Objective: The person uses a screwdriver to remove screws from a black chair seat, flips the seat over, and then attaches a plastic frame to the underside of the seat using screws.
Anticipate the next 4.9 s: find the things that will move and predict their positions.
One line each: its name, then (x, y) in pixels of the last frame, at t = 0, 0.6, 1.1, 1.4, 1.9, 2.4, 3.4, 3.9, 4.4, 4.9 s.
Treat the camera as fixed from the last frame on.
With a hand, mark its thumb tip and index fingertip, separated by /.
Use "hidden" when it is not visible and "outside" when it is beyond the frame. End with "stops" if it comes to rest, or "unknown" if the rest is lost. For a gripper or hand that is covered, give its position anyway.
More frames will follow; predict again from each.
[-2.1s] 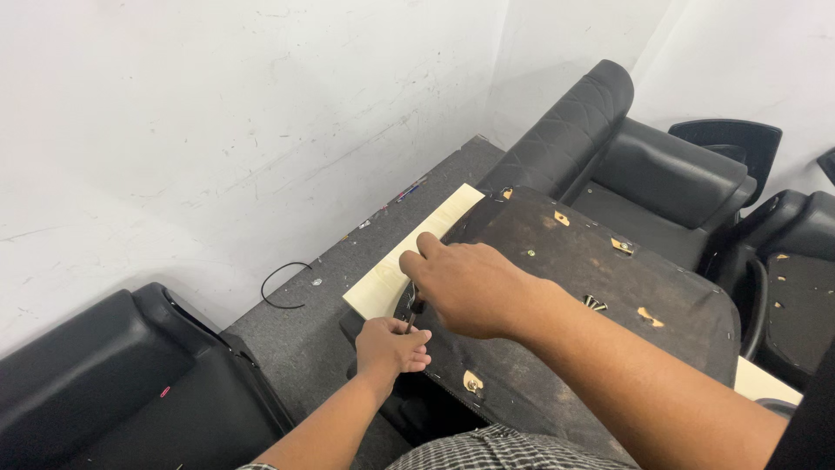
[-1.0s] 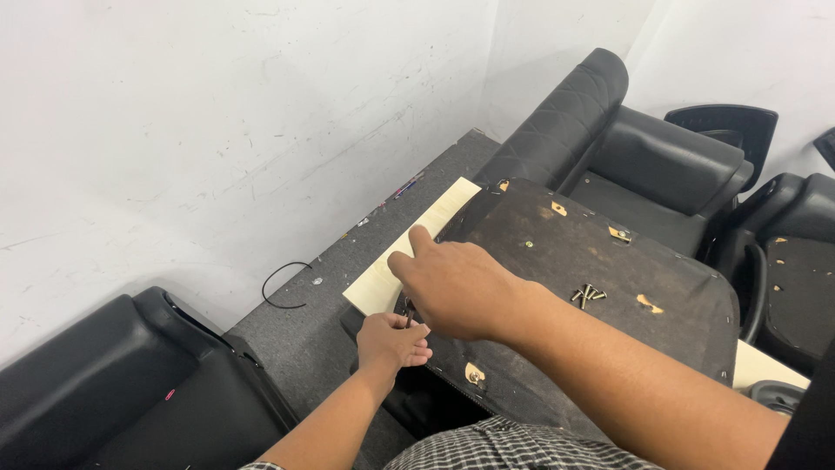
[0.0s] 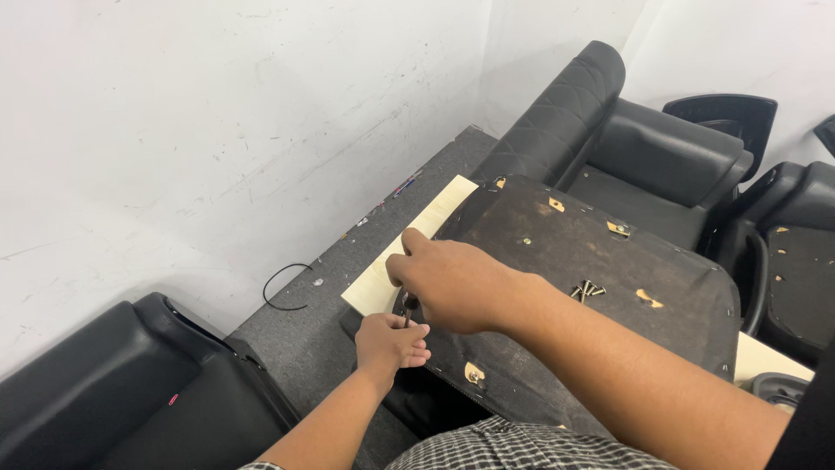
right hand: (417, 293)/(403, 277) (408, 279)/(432, 269) (410, 304)/(406, 282) (406, 277)/(429, 275) (423, 279)/(426, 274) (436, 284)/(423, 273) (411, 288)/(423, 277) (429, 292)/(414, 278) (393, 302)/(411, 279) (416, 309)/(404, 284)

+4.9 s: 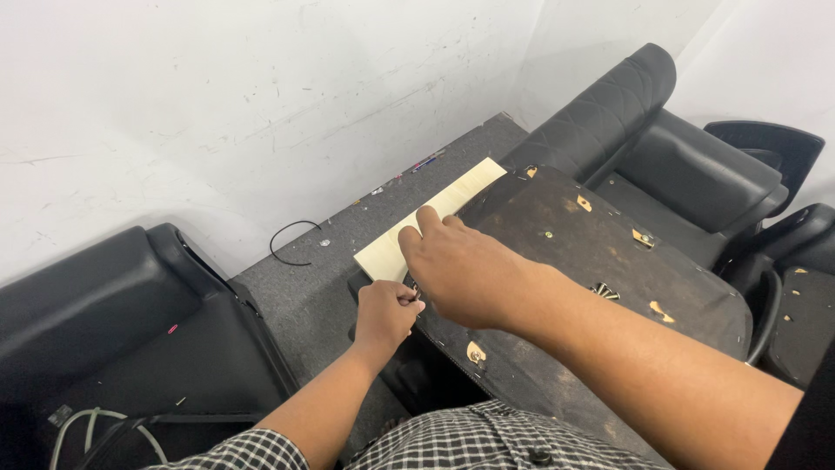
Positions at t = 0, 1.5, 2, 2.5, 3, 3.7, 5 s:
black-handled screwdriver: (417, 289) (427, 278) (424, 275) (429, 275) (428, 267) (416, 263) (416, 256)
left hand: (424, 300)/(419, 301) (425, 303)/(415, 294) (424, 303)/(417, 298) (426, 303)/(417, 293) (425, 299)/(419, 293) (435, 283)/(416, 263) (430, 269)/(425, 247)
right hand: (435, 280)/(427, 254) (451, 261)/(446, 255) (442, 266)/(430, 252) (451, 266)/(438, 254) (422, 248)/(418, 234) (417, 262)/(406, 232) (426, 268)/(454, 251)

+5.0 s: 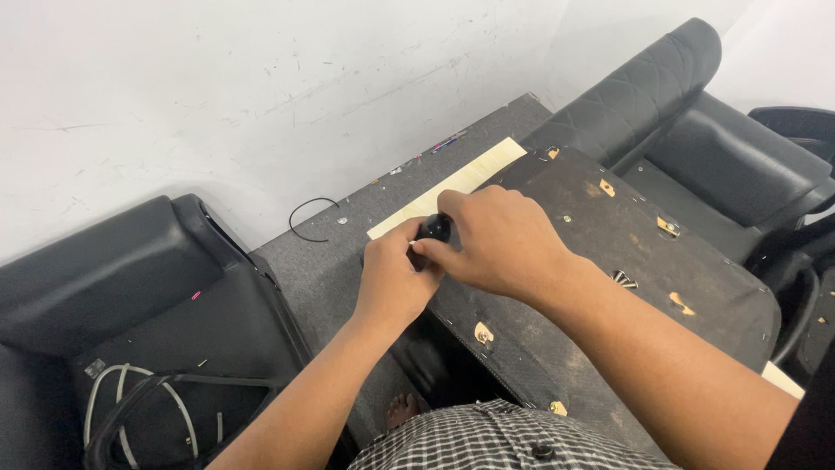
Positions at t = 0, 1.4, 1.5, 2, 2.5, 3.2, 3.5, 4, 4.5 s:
black-handled screwdriver: (428, 239) (430, 246) (431, 249) (438, 250) (433, 243) (434, 243) (437, 246) (434, 248) (499, 235)
left hand: (442, 253)/(438, 231) (445, 257)/(440, 243) (447, 257)/(446, 242) (419, 283)/(407, 258) (424, 286)/(416, 269) (424, 288)/(416, 273) (424, 287)/(416, 272) (424, 286)/(416, 271) (422, 280)/(420, 273)
right hand: (437, 251)/(467, 236) (453, 254)/(440, 229) (438, 238)/(460, 231) (446, 239)/(448, 213) (445, 235)/(423, 216) (454, 227)/(424, 213) (449, 236)/(441, 221) (428, 229)/(442, 223) (535, 216)/(542, 226)

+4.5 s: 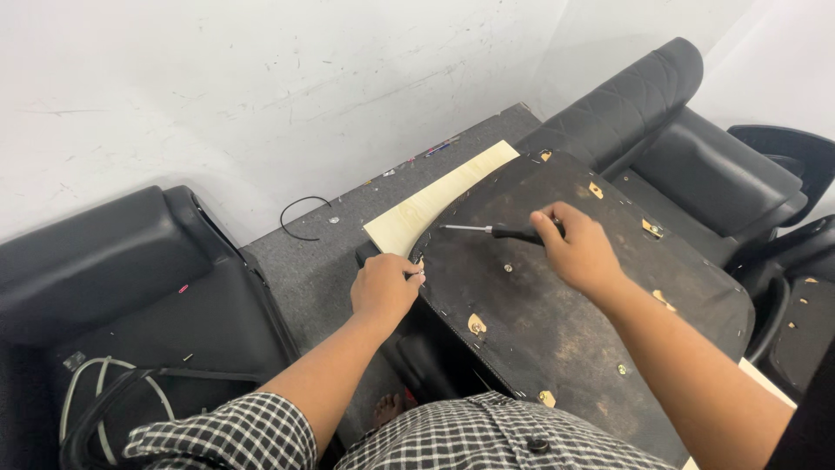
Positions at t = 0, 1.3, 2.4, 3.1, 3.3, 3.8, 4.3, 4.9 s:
black-handled screwdriver: (498, 232) (508, 287) (555, 300) (519, 302) (518, 308) (511, 279) (494, 255) (477, 236)
black chair seat: (587, 279) (590, 289) (569, 274) stops
bunch of brass screws: (633, 248) (633, 248) (633, 248) (633, 248) (633, 248) (633, 248) (633, 248) (650, 246)
left hand: (421, 277)/(419, 269) (446, 288)/(432, 310) (423, 254)/(416, 221) (477, 298)/(485, 278) (483, 306)/(477, 300) (470, 280)/(468, 284) (462, 266)/(460, 283) (462, 265)/(460, 280)
right hand: (534, 214)/(540, 224) (518, 318)/(528, 318) (565, 332)/(578, 327) (530, 323)/(539, 308) (533, 324)/(543, 303) (607, 270)/(623, 257) (588, 247)/(599, 227) (545, 284)/(544, 263)

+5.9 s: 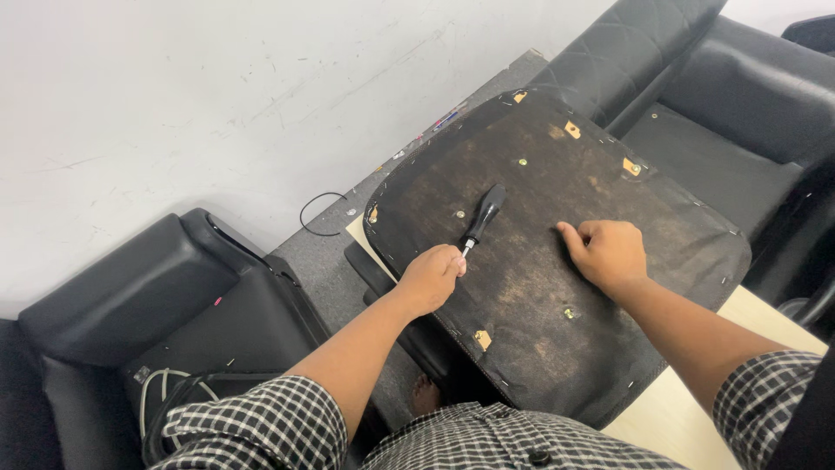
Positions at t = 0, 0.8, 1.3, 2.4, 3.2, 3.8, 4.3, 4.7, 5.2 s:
black-handled screwdriver: (474, 235) (464, 230) (473, 215) (446, 348) (512, 370) (508, 374) (499, 373) (489, 374) (467, 339)
black chair seat: (544, 248) (544, 248) (544, 248) (544, 248) (544, 248) (544, 248) (544, 248) (544, 248) (562, 246)
bunch of brass screws: hidden hidden (589, 263) (518, 380) (614, 350) (664, 334) (683, 327) (696, 332) (713, 338)
left hand: (460, 259)/(455, 273) (453, 254)/(450, 270) (468, 250)/(475, 241) (482, 379)/(456, 370) (539, 391)/(519, 405) (537, 395)/(518, 410) (523, 393)/(508, 408) (517, 386)/(497, 408) (484, 343)/(475, 340)
right hand: (561, 226)/(578, 245) (572, 257)/(595, 267) (580, 234)/(577, 246) (518, 296)/(496, 320) (652, 336)/(642, 327) (651, 319)/(637, 304) (661, 312)/(661, 285) (646, 293)/(648, 295) (596, 300)/(595, 322)

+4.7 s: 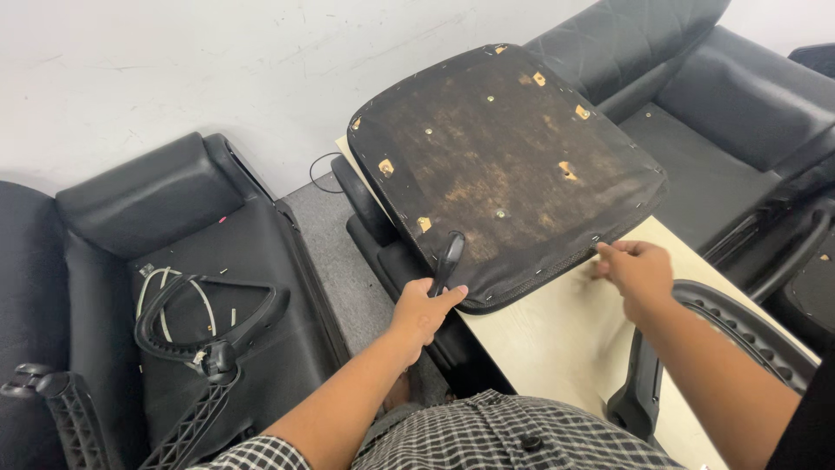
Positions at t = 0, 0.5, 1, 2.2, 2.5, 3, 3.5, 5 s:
black-handled screwdriver: (441, 277) (431, 252) (444, 250) (466, 217) (478, 214) (468, 173) (470, 174) (397, 279)
black chair seat: (501, 170) (513, 168) (514, 159) (558, 68) (549, 58) (511, 52) (481, 46) (450, 166)
left hand: (464, 290)/(443, 304) (444, 255)/(439, 257) (451, 255)/(447, 227) (485, 216)/(482, 209) (494, 213)/(484, 212) (482, 143)/(474, 137) (490, 145)/(492, 146) (395, 237)/(403, 257)
right hand: (602, 245)/(606, 251) (555, 245)/(556, 271) (557, 237)/(551, 250) (550, 208)/(598, 165) (551, 208)/(605, 169) (543, 204)/(584, 177) (535, 179)/(559, 173) (566, 230)/(581, 187)

